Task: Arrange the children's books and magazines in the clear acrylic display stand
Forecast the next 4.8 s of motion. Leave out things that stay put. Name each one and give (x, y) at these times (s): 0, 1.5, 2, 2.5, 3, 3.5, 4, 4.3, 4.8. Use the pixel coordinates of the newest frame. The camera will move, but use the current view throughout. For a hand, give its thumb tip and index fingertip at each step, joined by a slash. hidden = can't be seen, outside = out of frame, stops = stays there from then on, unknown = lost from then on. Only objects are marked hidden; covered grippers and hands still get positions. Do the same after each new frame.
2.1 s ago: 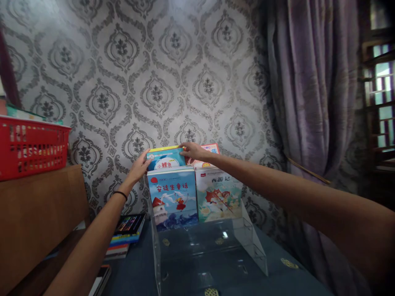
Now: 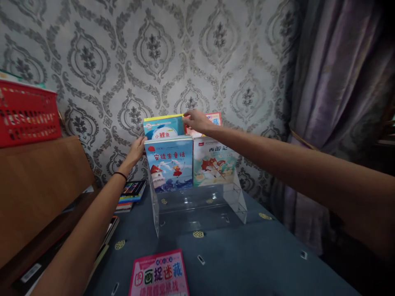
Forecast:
pink hidden-picture puzzle book: (159, 284) outside outside outside outside outside outside outside outside
left hand: (148, 136)/(147, 144) (133, 281)/(140, 262) (133, 279)/(140, 260) (129, 274)/(127, 251) outside/(136, 282) outside/(135, 287) (132, 279)/(134, 264) (149, 276)/(144, 251) (128, 278)/(136, 256)
right hand: (181, 119)/(181, 118) (174, 280)/(172, 256) outside outside outside (134, 285)/(137, 255) outside/(159, 265) outside/(158, 266) outside/(143, 273)

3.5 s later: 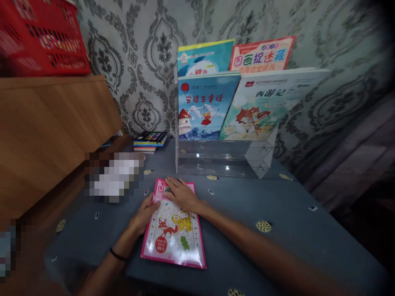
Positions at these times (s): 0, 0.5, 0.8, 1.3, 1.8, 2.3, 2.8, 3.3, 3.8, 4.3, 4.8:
pink hidden-picture puzzle book: (175, 220) (167, 222) (169, 221) (166, 220) (168, 217) (166, 219) (166, 218) (169, 217) (169, 215) (172, 218) (175, 219)
left hand: (164, 202)/(163, 195) (161, 191)/(162, 184) (172, 193)/(168, 179) (157, 190)/(162, 181) (160, 186)/(165, 181) (158, 188)/(164, 182) (179, 193)/(181, 190) (185, 213)/(194, 210) (177, 260)/(193, 261) (163, 227)/(166, 242) (159, 203)/(158, 192)
right hand: (163, 194)/(163, 180) (181, 205)/(180, 188) (181, 204)/(179, 189) (170, 206)/(168, 190) (135, 263)/(127, 236) (168, 206)/(163, 202) (189, 178)/(184, 181) (198, 174)/(186, 179) (196, 175)/(185, 180) (174, 224)/(166, 218) (180, 227)/(181, 238)

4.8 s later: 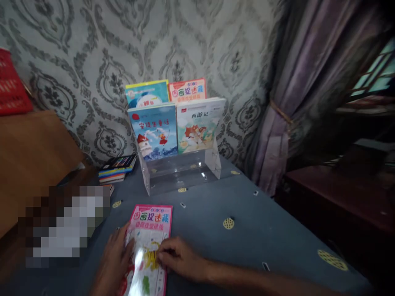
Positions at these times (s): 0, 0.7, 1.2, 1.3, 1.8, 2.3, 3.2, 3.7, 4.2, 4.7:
pink hidden-picture puzzle book: (147, 250) (161, 215) (158, 249) (159, 248) (160, 250) (159, 247) (160, 226) (158, 230) (155, 237) (148, 212)
left hand: (131, 237)/(130, 223) (126, 240)/(145, 226) (158, 284)/(166, 270) (161, 270)/(168, 257) (136, 228)/(141, 215) (134, 228)/(140, 216) unknown
right hand: (155, 257)/(158, 270) (191, 184)/(171, 200) (173, 208)/(168, 209) (170, 216)/(168, 217) (156, 247)/(151, 238) (146, 252)/(151, 221) (181, 232)/(174, 222) unknown

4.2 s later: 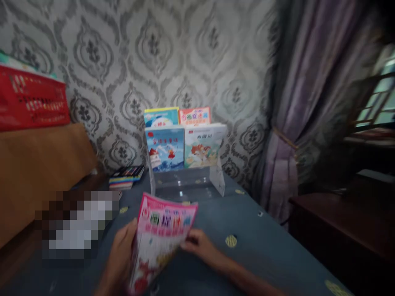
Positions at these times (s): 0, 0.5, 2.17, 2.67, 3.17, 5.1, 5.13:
pink hidden-picture puzzle book: (160, 243) (155, 219) hidden hidden (162, 218) (186, 198) (187, 193)
left hand: (141, 219)/(148, 223) (127, 209)/(138, 209) unknown
right hand: (181, 248)/(176, 248) (170, 219)/(168, 223) unknown

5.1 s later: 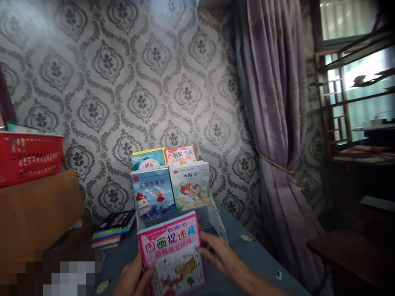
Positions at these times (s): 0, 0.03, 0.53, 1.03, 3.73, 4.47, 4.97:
pink hidden-picture puzzle book: (173, 259) (173, 251) (187, 119) (182, 141) (182, 156) stops
left hand: (151, 260)/(154, 249) (151, 260)/(154, 249) (166, 123)/(163, 121) (167, 142)/(168, 141) (167, 152)/(167, 153) (171, 154)/(169, 152) (165, 151)/(164, 149)
right hand: (197, 247)/(191, 244) (196, 241)/(191, 240) (204, 123)/(201, 120) (194, 139)/(194, 138) (198, 170)/(196, 170) (198, 172)/(197, 172) unknown

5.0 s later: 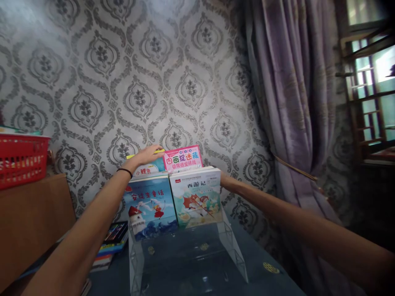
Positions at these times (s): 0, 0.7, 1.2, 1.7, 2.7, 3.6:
left hand: (164, 153)/(163, 152) (164, 160)/(161, 154) (165, 158)/(165, 155) (166, 159)/(166, 155) (166, 159)/(167, 154) (138, 162)/(136, 159)

